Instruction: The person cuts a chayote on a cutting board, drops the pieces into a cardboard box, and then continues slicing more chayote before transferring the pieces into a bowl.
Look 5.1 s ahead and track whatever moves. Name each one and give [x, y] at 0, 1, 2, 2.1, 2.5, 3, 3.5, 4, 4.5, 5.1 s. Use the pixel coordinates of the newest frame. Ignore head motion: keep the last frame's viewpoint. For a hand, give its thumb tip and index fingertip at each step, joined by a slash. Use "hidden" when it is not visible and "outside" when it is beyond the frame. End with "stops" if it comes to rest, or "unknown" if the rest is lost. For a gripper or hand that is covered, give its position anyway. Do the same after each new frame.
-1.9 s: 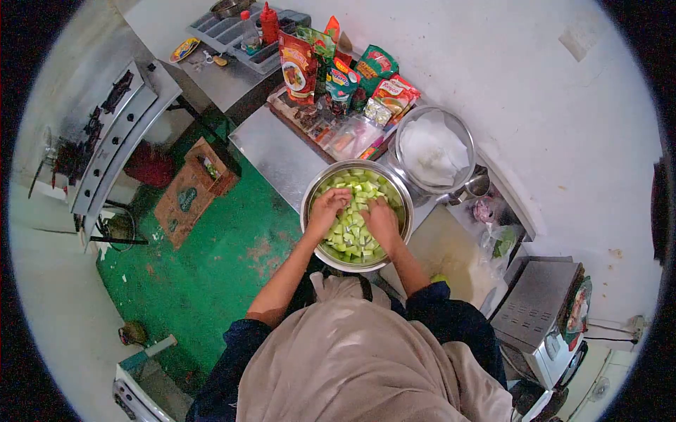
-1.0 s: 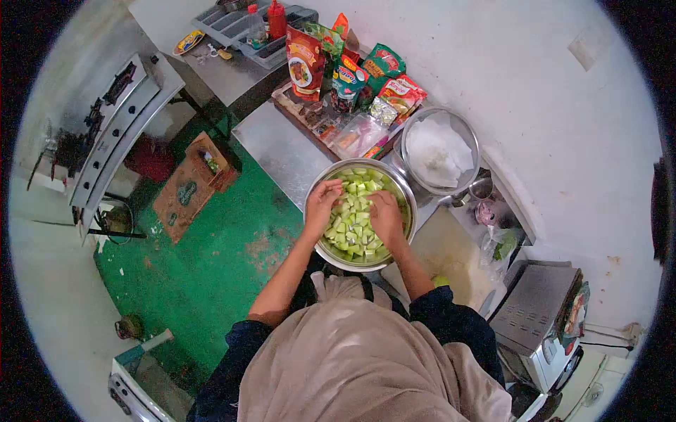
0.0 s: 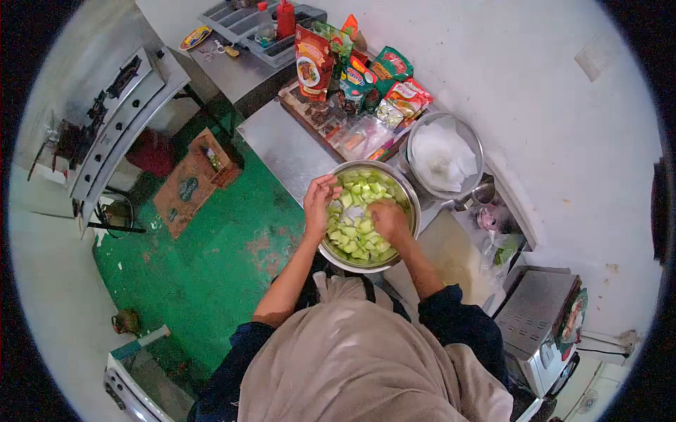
left hand: [324, 185]/[331, 177] [322, 186]/[331, 178] [323, 187]/[334, 179] [324, 187]/[334, 179] [323, 188]/[333, 181] [325, 187]/[335, 180] [326, 188]/[335, 181] [328, 189]/[336, 182] [356, 203]/[357, 198] [346, 195]/[349, 192]
right hand: [369, 222]/[367, 208] [367, 219]/[365, 209] [355, 248]/[346, 226] [358, 251]/[345, 230] [373, 204]/[369, 192] [371, 223]/[373, 203] [373, 221]/[371, 205] [359, 222]/[357, 207] [361, 212]/[364, 200] [376, 212]/[375, 201]

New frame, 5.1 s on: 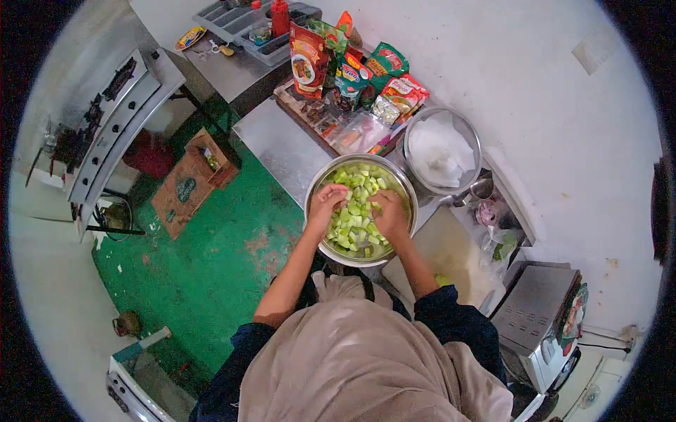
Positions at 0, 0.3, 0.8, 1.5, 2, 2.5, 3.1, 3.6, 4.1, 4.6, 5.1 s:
left hand: [343, 192]/[346, 189] [338, 190]/[344, 186] [332, 186]/[339, 181] [356, 207]/[357, 194] [348, 203]/[350, 192] [335, 190]/[342, 182] [335, 189]/[342, 182] [313, 184]/[323, 174] [308, 182]/[322, 172] [313, 183]/[324, 174] [343, 196]/[347, 186]
right hand: [373, 209]/[372, 198] [358, 222]/[357, 215] [351, 222]/[350, 215] [362, 199]/[362, 207] [375, 203]/[378, 193] [349, 233]/[347, 223] [364, 233]/[358, 222] [351, 229]/[347, 218] [356, 228]/[351, 222] [360, 237]/[357, 222] [362, 228]/[363, 216]

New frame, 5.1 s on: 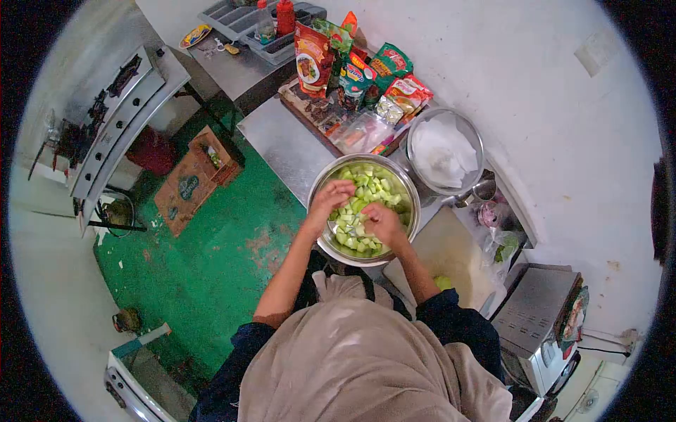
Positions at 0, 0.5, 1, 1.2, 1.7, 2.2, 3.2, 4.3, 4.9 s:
left hand: [346, 195]/[350, 185] [351, 198]/[356, 188] [352, 200]/[357, 188] [352, 199]/[357, 188] [352, 199]/[356, 188] [353, 200]/[357, 188] [357, 211]/[359, 201] [349, 202]/[353, 190] [341, 193]/[349, 185]
right hand: [365, 227]/[365, 215] [364, 230]/[360, 222] [354, 244]/[353, 236] [354, 246]/[356, 240] [362, 224]/[361, 224] [364, 234]/[357, 225] [362, 207]/[363, 198] [383, 219]/[380, 213] [374, 226]/[368, 214]

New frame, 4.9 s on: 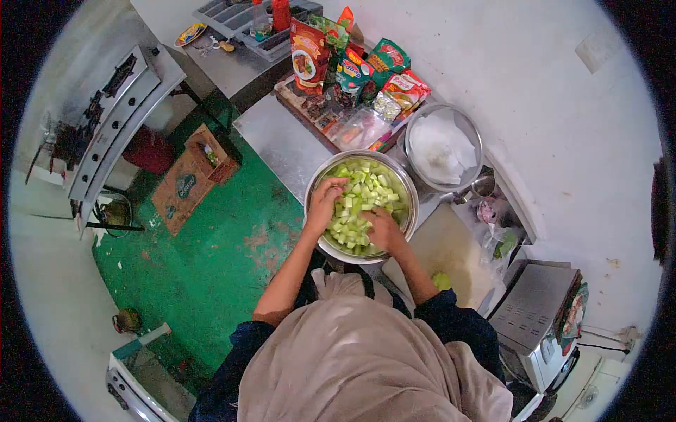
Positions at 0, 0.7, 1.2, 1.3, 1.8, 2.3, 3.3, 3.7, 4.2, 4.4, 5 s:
left hand: [338, 191]/[346, 182] [336, 190]/[345, 182] [337, 190]/[346, 182] [338, 190]/[347, 182] [339, 189]/[347, 182] [360, 213]/[359, 201] [355, 207]/[354, 195] [354, 204]/[356, 195] [342, 195]/[350, 187] [339, 192]/[346, 185] [356, 207]/[360, 198]
right hand: [372, 224]/[366, 211] [375, 218]/[374, 209] [361, 219]/[361, 214] [362, 219]/[362, 213] [358, 217]/[358, 215] [363, 204]/[360, 209] [364, 201]/[360, 204] [364, 201]/[362, 206] [376, 220]/[369, 211] [374, 227]/[365, 214] [371, 210]/[370, 208]

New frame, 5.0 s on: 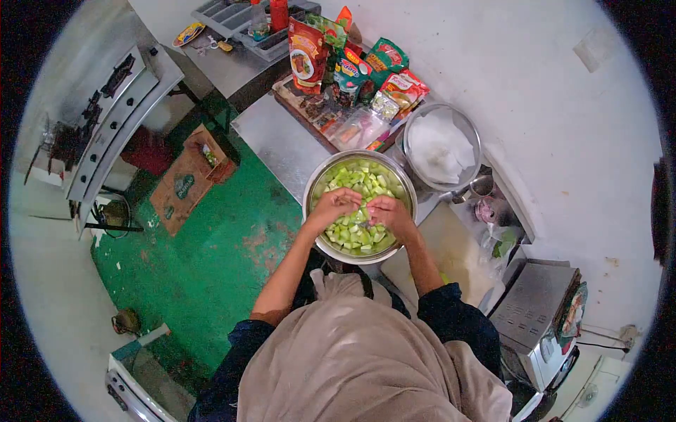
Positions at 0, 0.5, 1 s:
right hand: [370, 210]/[369, 208] [356, 207]/[359, 200] [360, 204]/[359, 197]

